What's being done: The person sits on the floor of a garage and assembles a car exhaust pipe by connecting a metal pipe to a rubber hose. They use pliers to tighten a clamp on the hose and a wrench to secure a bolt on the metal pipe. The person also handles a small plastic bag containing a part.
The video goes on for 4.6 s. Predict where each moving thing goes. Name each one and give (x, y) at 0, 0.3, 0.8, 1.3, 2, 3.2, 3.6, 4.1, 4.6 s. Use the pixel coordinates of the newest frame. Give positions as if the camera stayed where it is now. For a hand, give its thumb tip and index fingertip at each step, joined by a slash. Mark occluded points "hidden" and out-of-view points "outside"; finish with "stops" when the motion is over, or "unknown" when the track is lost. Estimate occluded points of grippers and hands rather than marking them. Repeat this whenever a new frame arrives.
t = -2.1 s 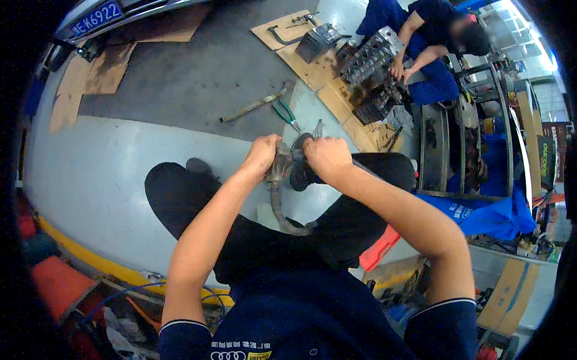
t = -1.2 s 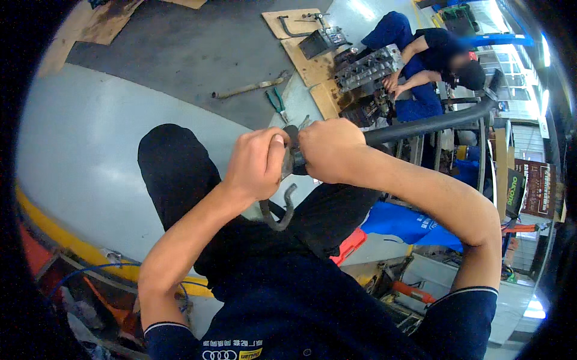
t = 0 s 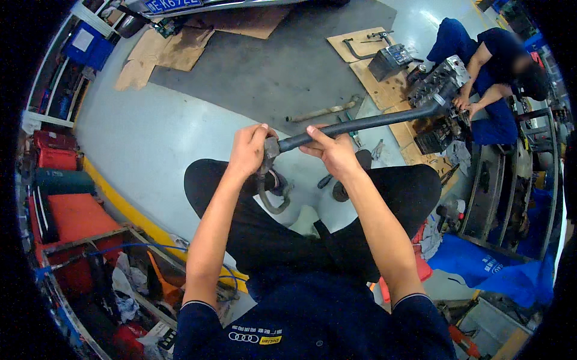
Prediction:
metal housing with black rubber hoses: (307, 138) (311, 136) (318, 140) (316, 141) (323, 149) (305, 161) (304, 165) (317, 141) (328, 142)
left hand: (265, 126)/(272, 139) (269, 117)/(277, 137) (281, 137)/(289, 140) (275, 139)/(285, 134) (284, 134)/(287, 150) (291, 139)/(281, 154) (286, 146)/(292, 157) (274, 132)/(290, 150) (283, 145)/(307, 158)
right hand: (311, 128)/(311, 127) (311, 128)/(312, 128) (322, 133)/(325, 129) (324, 132)/(327, 133) (323, 134)/(324, 143) (323, 166)/(325, 161) (322, 168)/(321, 162) (334, 149)/(335, 136) (331, 131)/(327, 126)

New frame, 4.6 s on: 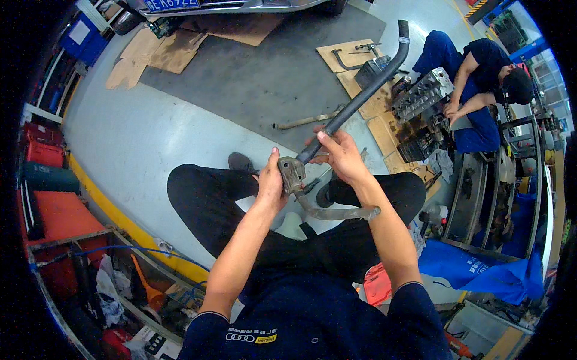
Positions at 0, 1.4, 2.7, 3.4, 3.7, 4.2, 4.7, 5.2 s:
metal housing with black rubber hoses: (316, 146) (326, 140) (382, 145) (351, 144) (342, 145) (328, 156) (280, 104) (268, 101)
left hand: (272, 148)/(294, 162) (313, 165)/(324, 163) (338, 211)/(334, 200) (321, 200)/(309, 193) (314, 196)/(301, 189) (320, 204)/(308, 191) (270, 143)/(257, 137) (265, 138)/(250, 128)
right hand: (319, 135)/(314, 131) (356, 136)/(343, 138) (373, 144)/(367, 166) (336, 139)/(340, 155) (330, 138)/(331, 153) (358, 139)/(325, 134) (297, 194)/(301, 195) (338, 138)/(327, 144)

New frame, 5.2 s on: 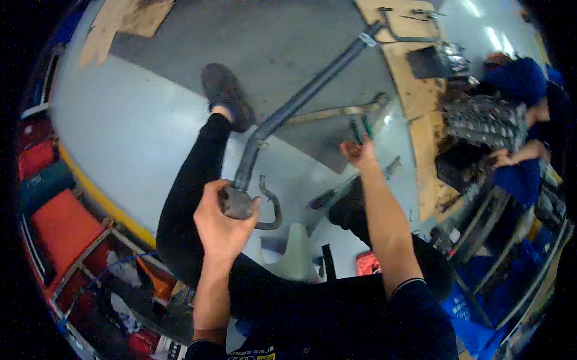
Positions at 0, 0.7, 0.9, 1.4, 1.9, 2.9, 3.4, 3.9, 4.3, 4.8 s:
metal housing with black rubber hoses: (255, 140) (273, 150) (283, 157) (299, 141) (306, 148) (306, 148) (301, 144) (324, 203) (333, 267) (334, 279)
green-handled pliers: (362, 133) (349, 144) stops
silver slip-joint pliers: hidden (406, 209) (406, 209) (388, 203) (430, 256) (343, 282) (324, 197) (338, 356) outside outside
left hand: (255, 202)/(229, 187) (253, 197)/(236, 181) (260, 203)/(243, 186) (290, 166)/(278, 159) (363, 199)/(357, 184) (310, 207)/(307, 200) (290, 162)/(274, 155) (277, 215)/(262, 206) (276, 271)/(275, 282) (279, 282)/(278, 299)
right hand: (365, 133)/(349, 139) (345, 142)/(344, 147) (376, 173)/(381, 172) (376, 209)/(386, 202) (390, 183)/(391, 181) (331, 212)/(325, 211) (336, 213)/(329, 206) (343, 260)/(332, 235) (347, 301)/(331, 272) (350, 311)/(332, 276)

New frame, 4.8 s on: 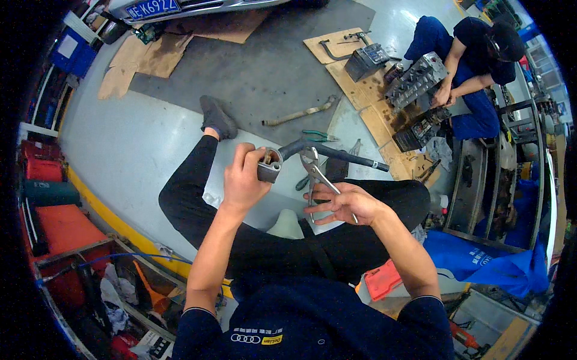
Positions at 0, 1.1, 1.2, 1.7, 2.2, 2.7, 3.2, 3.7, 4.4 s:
silver slip-joint pliers: (316, 175) (315, 180) (311, 179) (291, 185) (293, 185) (290, 182) stops
left hand: (266, 167)/(263, 150) (265, 171)/(258, 154) (265, 171)/(255, 155) (263, 172)/(245, 156) stops
right hand: (333, 206)/(312, 188) (318, 204)/(310, 196) (311, 203)/(310, 201) (297, 209)/(305, 207) (298, 209)/(305, 210) (296, 205)/(301, 201) (294, 204)/(299, 199) stops

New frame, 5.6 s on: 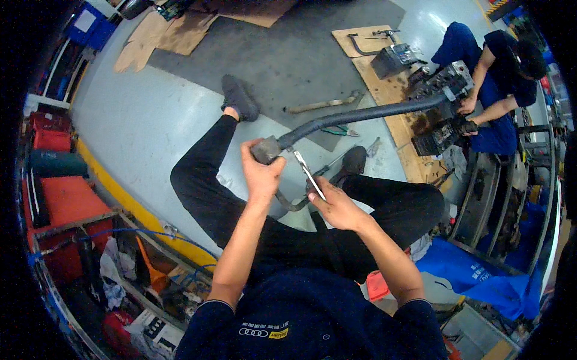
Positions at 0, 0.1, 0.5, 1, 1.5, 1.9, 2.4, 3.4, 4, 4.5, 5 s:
metal housing with black rubber hoses: (316, 124) (300, 118) (290, 109) (343, 120) (365, 127) (378, 135) (374, 129) (368, 123) (321, 89) (304, 105) (290, 125)
silver slip-joint pliers: (307, 173) (309, 175) (322, 165) hidden hidden hidden hidden (308, 146) stops
small blue and red plastic bag: hidden hidden hidden hidden hidden hidden hidden (386, 199) (386, 199) (371, 196) (377, 199)
left hand: (276, 157)/(258, 142) (268, 154)/(250, 140) (258, 144)/(240, 128) (313, 167)/(309, 140) (356, 140)/(339, 107) (297, 113)/(283, 91) (308, 187)/(326, 136) (328, 171)/(342, 134) (301, 143)/(287, 107) (301, 134)/(290, 122) (285, 145)/(282, 147)
right hand: (308, 196)/(311, 188) (311, 195)/(315, 192) (313, 161)/(314, 168) (337, 130)/(311, 131) (354, 143)/(327, 139) (371, 148)/(342, 146) (368, 142)/(340, 139) (329, 153)/(329, 139) (392, 174)/(392, 164) (362, 204)/(374, 198) (376, 203)/(373, 202)

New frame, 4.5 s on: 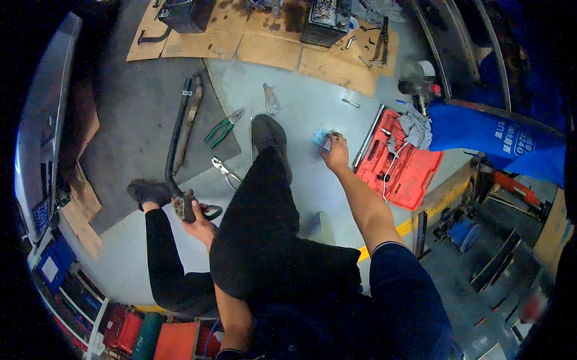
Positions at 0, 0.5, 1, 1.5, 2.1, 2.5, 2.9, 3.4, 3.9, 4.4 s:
metal housing with black rubber hoses: (169, 175) (191, 175) (194, 175) (191, 172) (192, 177) (193, 179) (193, 189) (145, 246) (152, 241) (124, 294)
small blue and red plastic bag: (324, 139) (331, 137) (326, 144) (330, 151) (334, 146) (323, 138) (323, 138) (323, 138) hidden hidden
left hand: (195, 201)/(180, 198) (205, 197)/(208, 194) (211, 195)/(216, 194) (206, 197)/(212, 197) (204, 205)/(209, 206) (205, 205)/(209, 206) (196, 203)/(199, 205) (169, 263)/(164, 255) (194, 266)/(174, 253) (159, 318)/(146, 302)
right hand: (323, 151)/(330, 134) (334, 140)/(331, 140) (328, 146)/(326, 149) (332, 155)/(329, 157) (340, 152)/(333, 148) (335, 169)/(333, 167) (332, 190)/(330, 189) (319, 105)/(308, 98) (177, 276)/(156, 252) (148, 330)/(129, 312)

